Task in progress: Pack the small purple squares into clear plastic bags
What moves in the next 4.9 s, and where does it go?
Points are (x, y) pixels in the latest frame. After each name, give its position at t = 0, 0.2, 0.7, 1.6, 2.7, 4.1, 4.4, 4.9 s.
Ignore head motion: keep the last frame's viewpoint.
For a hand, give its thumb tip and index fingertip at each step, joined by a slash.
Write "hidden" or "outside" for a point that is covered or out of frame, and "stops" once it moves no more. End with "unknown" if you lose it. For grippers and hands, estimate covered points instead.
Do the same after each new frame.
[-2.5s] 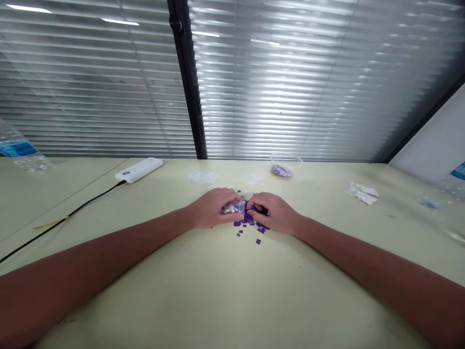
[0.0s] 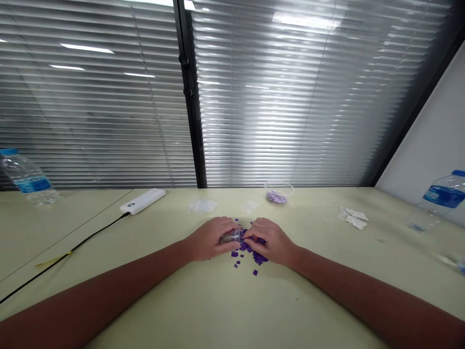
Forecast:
small clear plastic bag: (232, 238) (233, 242) (230, 228) (231, 235) (231, 228) (232, 240) stops
left hand: (241, 246)/(242, 234) (243, 253)/(245, 241) (238, 230)/(235, 230) (241, 243)/(238, 236) (238, 233)/(234, 229) (242, 250)/(243, 240) (242, 248)/(242, 240) (241, 243)/(243, 237)

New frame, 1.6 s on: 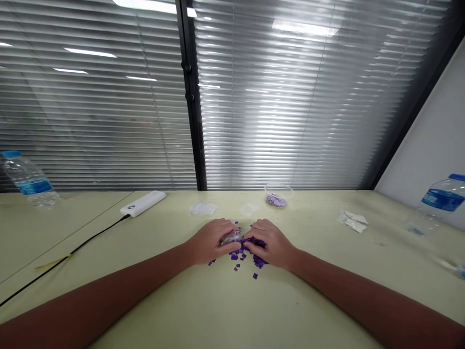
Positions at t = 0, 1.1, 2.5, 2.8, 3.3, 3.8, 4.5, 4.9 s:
left hand: (242, 246)/(238, 239) (239, 236)/(235, 232) (243, 253)/(244, 243) (243, 251)/(242, 243) (241, 246)/(243, 240) (242, 249)/(243, 242) (240, 241)/(239, 240) (238, 236)/(236, 236)

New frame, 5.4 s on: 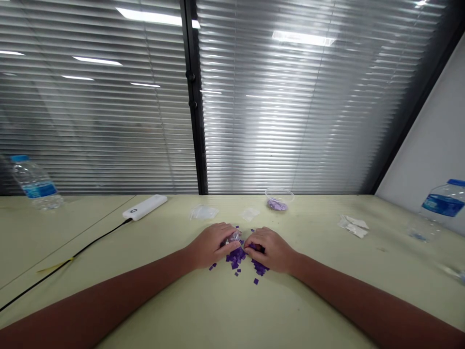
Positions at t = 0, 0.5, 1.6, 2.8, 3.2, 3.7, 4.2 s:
left hand: (240, 242)/(237, 242) (240, 243)/(238, 241) (242, 247)/(239, 243) (244, 253)/(242, 245) stops
right hand: (246, 251)/(247, 251) (253, 260)/(248, 250) (257, 247)/(251, 248) (252, 249)/(245, 253) stops

